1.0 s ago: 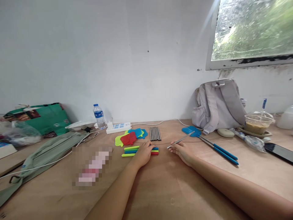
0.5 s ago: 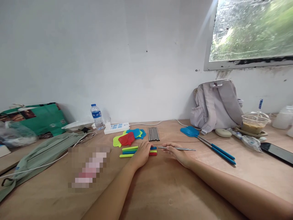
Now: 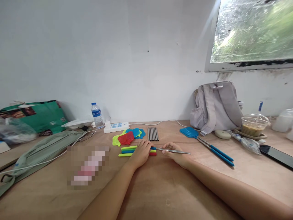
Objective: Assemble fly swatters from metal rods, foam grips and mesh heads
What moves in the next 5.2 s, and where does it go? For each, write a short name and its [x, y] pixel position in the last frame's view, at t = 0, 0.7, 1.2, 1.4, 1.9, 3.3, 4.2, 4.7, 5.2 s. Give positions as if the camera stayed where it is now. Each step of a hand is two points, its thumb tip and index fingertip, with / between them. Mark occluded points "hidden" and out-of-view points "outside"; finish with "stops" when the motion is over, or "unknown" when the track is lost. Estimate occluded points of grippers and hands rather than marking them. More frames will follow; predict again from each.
metal rod: [174, 151] [186, 148] [190, 142] [192, 138] [193, 138] [174, 142] [175, 142] [178, 143] [176, 140]
blue foam grip: [152, 148] [169, 153] [170, 153] [174, 149] [175, 149] [182, 153] [181, 155] [182, 157] [182, 159]
blue mesh swatter head: [133, 132] [133, 132] [133, 132] [133, 132] [138, 132] [160, 115] [163, 113] [169, 117] [166, 115]
left hand: [150, 149]/[154, 149] [167, 157]/[169, 149] [144, 136]/[145, 137] [135, 135]/[134, 135] [134, 135]/[135, 136] [171, 125]/[168, 125] [176, 130]/[171, 127] [181, 135]/[176, 132] [167, 119]/[166, 113]
right hand: [163, 151]/[164, 149] [172, 144]/[172, 151] [177, 139]/[173, 146] [181, 135]/[178, 142] [182, 135]/[179, 142] [173, 151]/[172, 148] [173, 149]/[170, 147] [174, 149]/[170, 148] [178, 146]/[176, 154]

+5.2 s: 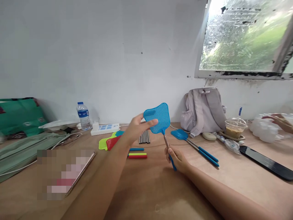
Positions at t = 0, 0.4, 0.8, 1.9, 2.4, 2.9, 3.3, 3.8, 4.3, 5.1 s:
metal rod: [167, 142] [161, 149] [165, 149] [193, 145] stops
blue foam grip: [173, 163] [172, 153] [175, 152] [207, 157] [209, 159] stops
blue mesh swatter head: [157, 118] [140, 138] [142, 141] [179, 134] stops
metal rod: hidden hidden hidden hidden [148, 136] [148, 136] [154, 136] [163, 113] [177, 122] [182, 128]
blue foam grip: [136, 149] [136, 149] [136, 149] [136, 149] [136, 149] [141, 147] [139, 134] [138, 126] [141, 127] [155, 133]
left hand: [159, 122]/[158, 116] [144, 127]/[140, 122] [153, 130]/[142, 131] [117, 107]/[113, 116] [132, 139]/[135, 140] [138, 151]/[142, 148] [141, 134]/[141, 132] [140, 130]/[141, 130] [147, 129]/[150, 127] [155, 137]/[159, 127]
right hand: [169, 149]/[167, 157] [165, 156]/[169, 160] [166, 154]/[170, 156] [199, 141]/[199, 143] [159, 154]/[156, 152] [151, 144]/[149, 142] [159, 139]/[159, 139] [162, 121]/[161, 124] [156, 122]/[159, 123] [156, 118]/[151, 126]

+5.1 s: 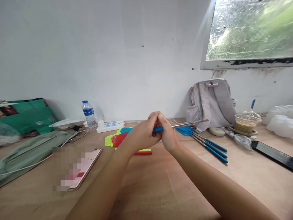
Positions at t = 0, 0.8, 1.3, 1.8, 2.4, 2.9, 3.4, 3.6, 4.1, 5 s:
metal rod: [187, 123] [171, 120] [185, 107] [185, 107] [182, 108] [182, 106] [167, 107] [165, 108] [170, 119] [160, 130]
blue foam grip: [158, 129] [154, 126] [161, 122] [163, 122] [163, 122] [165, 123] [191, 130] [197, 125] [212, 109] [197, 117]
blue mesh swatter head: [126, 130] [126, 130] [126, 130] [130, 130] [134, 130] [128, 121] [127, 122] [127, 126] [149, 127] [130, 143]
left hand: [159, 133]/[162, 123] [159, 127]/[155, 129] [135, 139]/[142, 137] unknown
right hand: [159, 114]/[154, 121] [168, 116]/[163, 118] [172, 105]/[170, 114] [171, 103]/[169, 116] [169, 104]/[168, 117] [170, 105]/[171, 119] [164, 116]/[161, 118] [166, 120]/[157, 117] [171, 128]/[165, 126] [160, 132]/[161, 133]

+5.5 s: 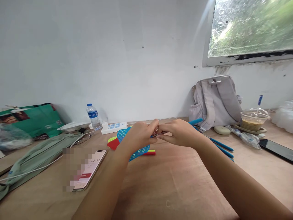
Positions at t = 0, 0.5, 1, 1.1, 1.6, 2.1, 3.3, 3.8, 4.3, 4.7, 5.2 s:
metal rod: [161, 133] [170, 124] [173, 124] [174, 125] [205, 135] hidden [204, 137] stops
blue foam grip: [195, 122] [202, 121] [209, 122] hidden hidden hidden [222, 151] stops
blue mesh swatter head: [135, 145] [143, 126] [144, 126] [147, 126] [188, 129] [186, 128] [189, 128] stops
red foam grip: [149, 153] [149, 153] [149, 153] [149, 153] [149, 153] [149, 153] [153, 160] [154, 159] [165, 144] [161, 146] [157, 154]
metal rod: hidden hidden hidden hidden [148, 134] [148, 134] [147, 133] [146, 133] [140, 134] [141, 120] [152, 120]
left hand: [154, 138]/[155, 134] [146, 119]/[143, 116] [150, 119]/[147, 117] [150, 117]/[148, 115] [145, 137]/[145, 133] [142, 156]/[148, 149] [145, 140]/[149, 139] [146, 140]/[146, 141] [139, 138]/[140, 135] [138, 126]/[141, 127] [154, 132]/[156, 125]
right hand: [160, 136]/[159, 136] [166, 125]/[166, 125] [169, 126]/[166, 126] [173, 126]/[172, 126] [200, 132]/[200, 133] [188, 129]/[187, 129] [163, 160]/[160, 158] [163, 158]/[161, 156] [165, 138]/[165, 137] [159, 141]/[160, 139] [154, 148]/[155, 146]

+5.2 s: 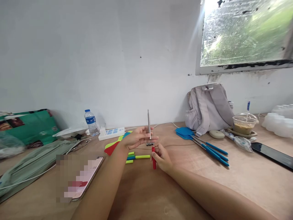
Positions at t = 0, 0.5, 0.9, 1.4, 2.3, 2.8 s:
red foam grip: [154, 158] [152, 161] [151, 165] [151, 165] [151, 166] [152, 167]
metal rod: [149, 125] [146, 130] [146, 134] [143, 135] [144, 142] [149, 149]
left hand: [151, 136]/[153, 130] [151, 149]/[151, 142] [150, 153]/[151, 146] [150, 156]/[150, 150] [144, 123]/[147, 126] [152, 136]/[157, 141]
right hand: [151, 153]/[153, 151] [148, 157]/[150, 154] [147, 162]/[148, 155] [148, 162]/[149, 156] [148, 166]/[149, 162] [149, 167]/[152, 165]

